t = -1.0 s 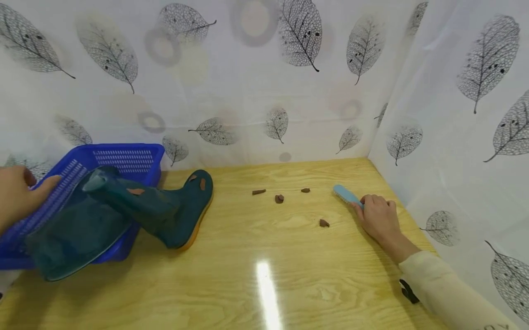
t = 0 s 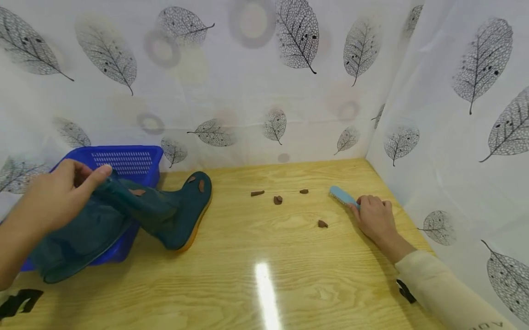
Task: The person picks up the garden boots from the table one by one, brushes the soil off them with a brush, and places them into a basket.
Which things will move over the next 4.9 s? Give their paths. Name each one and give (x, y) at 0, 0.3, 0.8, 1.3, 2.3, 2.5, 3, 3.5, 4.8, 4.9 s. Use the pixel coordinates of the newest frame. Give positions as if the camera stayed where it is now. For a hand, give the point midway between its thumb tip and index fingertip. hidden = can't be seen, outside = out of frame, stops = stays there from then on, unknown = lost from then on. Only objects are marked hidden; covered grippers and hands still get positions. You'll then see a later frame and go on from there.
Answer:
dark teal rubber boot with soil patches: (163, 211) (163, 210) (164, 208) (161, 209) (163, 205) (163, 206) (169, 216) (182, 227) (246, 231) (246, 232)
broad brown soil clump: (193, 179) (192, 179) (193, 178) (192, 179) (191, 178) (194, 179) (207, 190) (223, 202) (291, 239) (292, 239)
small brown soil clump: (202, 186) (202, 186) (202, 185) (202, 185) (201, 185) (203, 188) (215, 200) (231, 214) (287, 257) (288, 257)
flat brown soil clump: (137, 192) (144, 189) (148, 188) (131, 192) (154, 181) (159, 181) (165, 190) (181, 202) (232, 216) (232, 218)
left hand: (97, 174) (112, 165) (132, 172) (105, 187) (124, 179) (128, 178) (133, 184) (146, 197) (208, 202) (206, 207)

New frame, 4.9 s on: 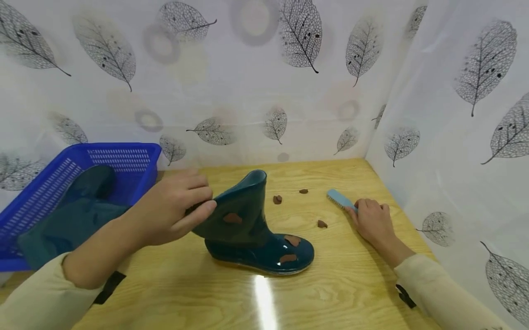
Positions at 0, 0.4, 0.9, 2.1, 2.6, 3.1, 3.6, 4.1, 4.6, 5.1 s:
dark teal rubber boot with soil patches: (246, 232) (243, 233) (237, 229) (234, 230) stops
light blue brush: (344, 201) (344, 202) (343, 201) (310, 239) (297, 238) (299, 238) (313, 238) (318, 227) (314, 233) (317, 226)
flat brown soil clump: (233, 218) (226, 223) (218, 214) (213, 212) stops
left hand: (207, 207) (194, 206) (189, 195) stops
right hand: (352, 209) (351, 210) (352, 209) (320, 243) (306, 243) (309, 243) (324, 242) (328, 234) stops

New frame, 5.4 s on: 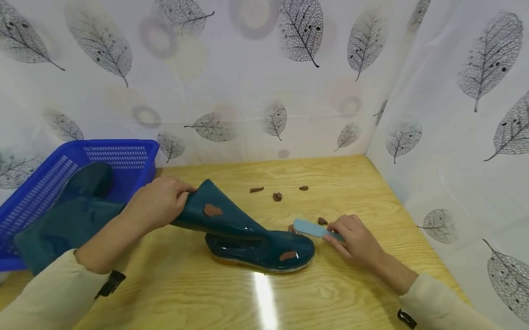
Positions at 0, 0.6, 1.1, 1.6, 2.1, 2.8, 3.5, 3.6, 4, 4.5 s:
dark teal rubber boot with soil patches: (233, 229) (219, 246) (211, 231) stops
light blue brush: (316, 230) (320, 226) (320, 225) (308, 236) (302, 245) (289, 252) (270, 263) (272, 264) (289, 258) (302, 248)
small brown soil clump: (288, 256) (263, 293) (265, 254) stops
flat brown soil clump: (212, 210) (206, 217) (201, 203) (196, 202) stops
left hand: (191, 191) (186, 185) (176, 171) (175, 171) (171, 178) stops
right hand: (327, 236) (330, 233) (330, 231) (319, 240) (312, 248) (299, 252) (281, 262) (282, 263) (300, 258) (311, 249)

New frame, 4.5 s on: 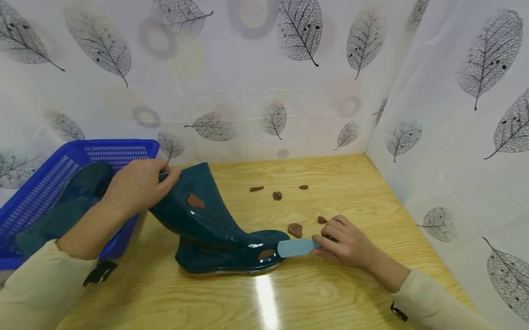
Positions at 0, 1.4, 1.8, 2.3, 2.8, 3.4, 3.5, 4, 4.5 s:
light blue brush: (302, 247) (274, 262) (292, 256) (307, 249) (312, 237) (301, 228) (295, 227) (256, 224) (236, 216)
small brown soil clump: (266, 254) hidden (270, 252) (278, 253) (292, 280) stops
right hand: (311, 248) (283, 256) (302, 253) (316, 249) (322, 239) (310, 232) (302, 231) (265, 226) (247, 220)

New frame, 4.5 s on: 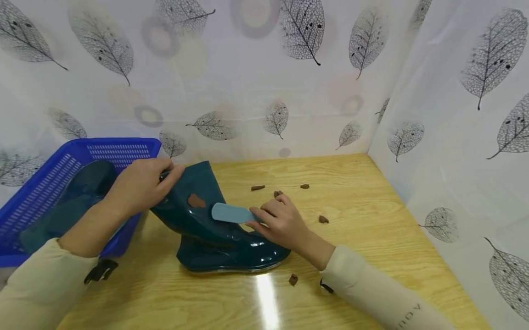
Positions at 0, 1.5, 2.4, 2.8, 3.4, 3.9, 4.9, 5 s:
light blue brush: (237, 215) (219, 200) (215, 205) (198, 197) (244, 209) (225, 212) (233, 187) (244, 183)
flat brown soil clump: (197, 201) hidden hidden hidden (201, 196) (200, 197) (207, 176) (218, 173)
right hand: (248, 219) (231, 205) (227, 209) (212, 201) (254, 212) (237, 215) (245, 193) (254, 189)

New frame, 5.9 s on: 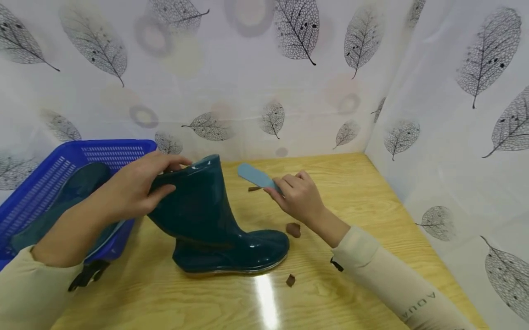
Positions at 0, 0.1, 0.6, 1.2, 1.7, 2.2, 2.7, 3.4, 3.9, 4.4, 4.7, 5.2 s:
dark teal rubber boot with soil patches: (209, 227) (209, 227) (211, 234) (217, 246) (221, 270) (218, 276) (220, 277) (220, 273) (222, 272) (222, 259) (219, 250) (216, 242)
light blue brush: (260, 180) (262, 179) (262, 177) (258, 181) (229, 211) (219, 236) (220, 247) (238, 243) (227, 239) (257, 210) (280, 194) (314, 186)
curved brown soil clump: hidden hidden hidden hidden (198, 276) (199, 271) (206, 271) (207, 265) (221, 228) (207, 236) (207, 236) hidden
left hand: (182, 175) (183, 174) (183, 197) (179, 227) (182, 286) (171, 246) (180, 238) (189, 228) (192, 228) (185, 233) (185, 216) (187, 208)
right hand: (270, 186) (271, 187) (271, 185) (267, 191) (243, 216) (237, 232) (238, 243) (253, 238) (243, 235) (267, 211) (290, 199) (321, 194)

